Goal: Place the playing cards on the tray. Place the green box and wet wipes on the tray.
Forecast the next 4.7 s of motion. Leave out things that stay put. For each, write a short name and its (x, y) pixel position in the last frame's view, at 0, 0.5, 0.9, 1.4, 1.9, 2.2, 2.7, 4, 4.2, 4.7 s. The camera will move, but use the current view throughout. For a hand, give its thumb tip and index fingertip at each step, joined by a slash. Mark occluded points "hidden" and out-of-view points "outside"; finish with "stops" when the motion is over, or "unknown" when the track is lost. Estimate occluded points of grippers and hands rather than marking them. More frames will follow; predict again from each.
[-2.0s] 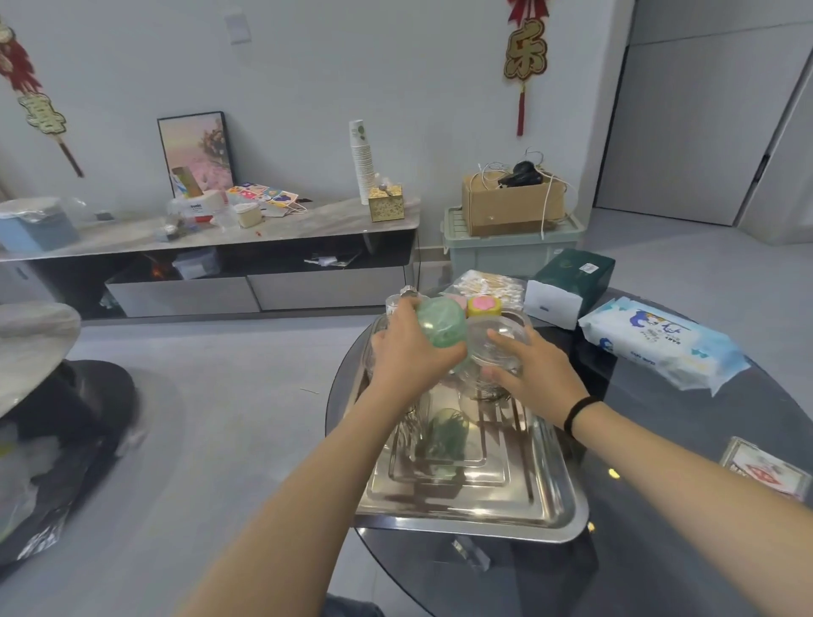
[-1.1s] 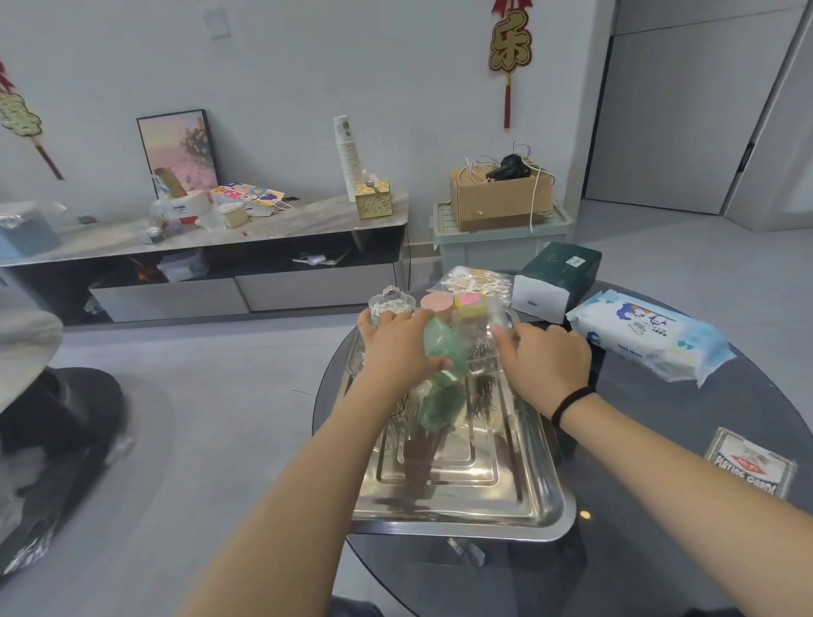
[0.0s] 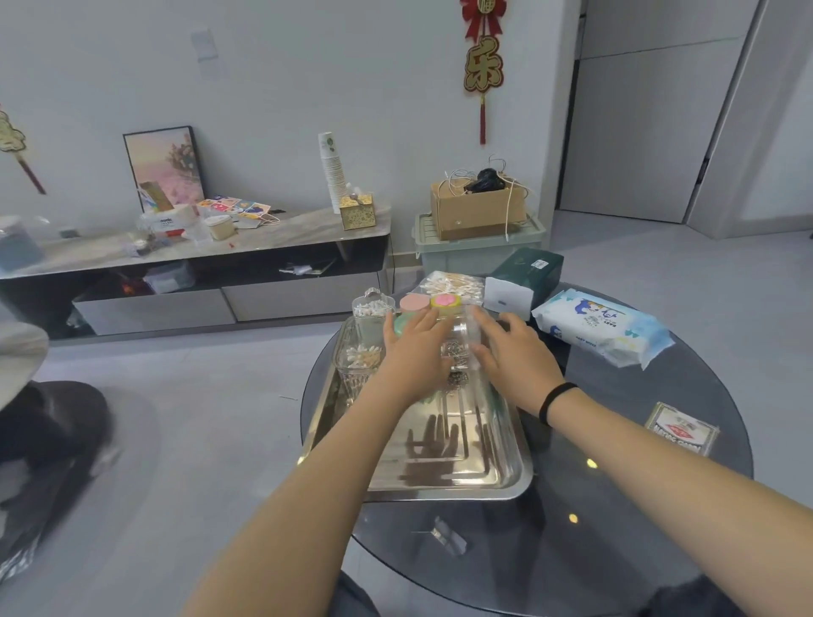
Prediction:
box of playing cards: (682, 430) (682, 430) (626, 420) (466, 394) (435, 395) (425, 388) (430, 388) hidden hidden (427, 383)
dark green tissue box: (523, 281) (523, 281) (523, 281) (523, 281) (523, 281) (523, 281) (523, 281) (533, 276) (538, 251) (450, 312)
blue and white wet wipes pack: (602, 326) (602, 326) (602, 326) (602, 326) (602, 326) (602, 326) (602, 326) (589, 321) (597, 320) (581, 362)
left hand: (450, 352)/(457, 310) (578, 409)/(587, 380) (572, 390)/(581, 387) (436, 381)/(452, 385) (411, 402)/(421, 415) (413, 400)/(405, 396) (421, 391)/(414, 360) (540, 289)/(503, 254) (542, 264)/(512, 230) (433, 331)/(432, 271)
right hand: (472, 340)/(472, 304) (615, 458)/(612, 396) (582, 417)/(592, 363) (464, 419)/(452, 367) (462, 402)/(446, 392) (462, 407)/(442, 396) (464, 404)/(440, 378) (565, 338)/(564, 290) (572, 337)/(582, 288) (547, 376)/(549, 306)

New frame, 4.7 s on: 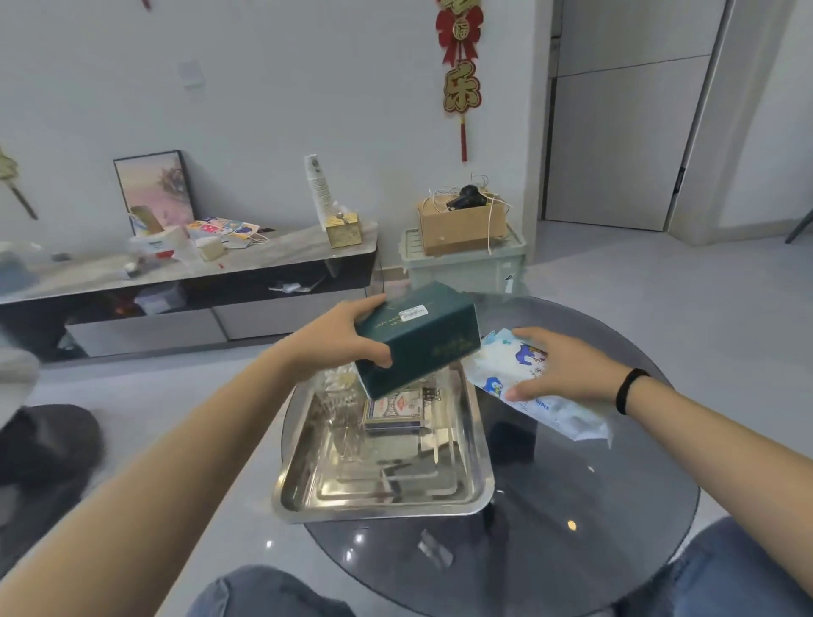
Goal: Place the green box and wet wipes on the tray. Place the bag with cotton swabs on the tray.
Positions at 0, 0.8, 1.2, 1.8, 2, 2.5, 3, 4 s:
dark green tissue box: (417, 337) (322, 420) (313, 414) (309, 413) (317, 422) (364, 418) (355, 425) (364, 423)
blue and white wet wipes pack: (531, 384) (453, 445) (425, 458) (390, 465) (363, 474) (362, 485) stops
left hand: (394, 359)/(397, 300) (283, 448)/(312, 376) (272, 445)/(297, 372) (265, 453)/(288, 376) (272, 460)/(298, 382) (315, 454)/(353, 380) (363, 394)/(359, 354) (414, 302)/(408, 302)
right hand: (504, 397)/(509, 329) (427, 479)/(427, 395) (436, 485)/(426, 408) (416, 468)/(420, 413) (410, 456)/(406, 421) (396, 400)/(406, 372) (397, 379)/(411, 365) (433, 318)/(436, 300)

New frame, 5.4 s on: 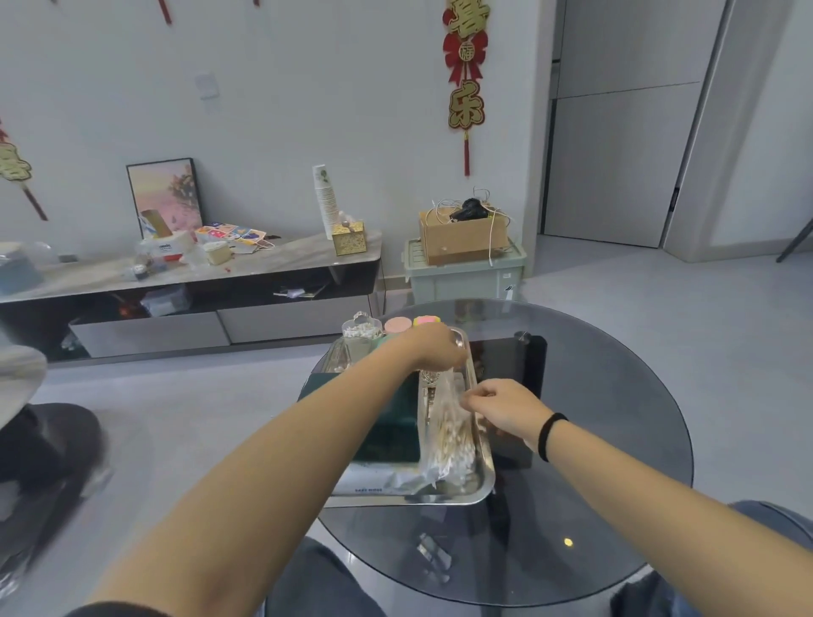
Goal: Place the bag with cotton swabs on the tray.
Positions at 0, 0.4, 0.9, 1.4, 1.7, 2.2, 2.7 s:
green translucent container: (396, 355) (396, 355) (393, 353) (442, 336) (484, 319) (525, 300) (525, 299)
clear plastic jar: (433, 355) (433, 355) (432, 355) (479, 335) (521, 319) (562, 299) (558, 300)
dark green tissue box: (381, 420) (381, 420) (371, 412) (437, 388) (485, 367) (531, 345) (533, 345)
blue and white wet wipes pack: (379, 478) (379, 478) (368, 470) (432, 445) (479, 419) (524, 393) (527, 393)
bag of cotton swabs: (448, 433) (456, 445) (452, 443) (514, 420) (561, 397) (603, 373) (606, 372)
stainless steel tray: (400, 426) (400, 426) (403, 420) (457, 400) (499, 382) (537, 365) (542, 370)
left hand: (464, 348)/(448, 362) (342, 340)/(337, 355) (328, 379)/(328, 406) (397, 358)/(388, 381) (449, 335)/(437, 359) (497, 313)/(489, 337) (492, 290)/(479, 299)
right hand: (459, 396)/(459, 401) (429, 367)/(444, 373) (408, 375)/(425, 373) (476, 353)/(486, 358) (523, 328)/(528, 345) (569, 303)/(560, 324) (556, 280)/(559, 281)

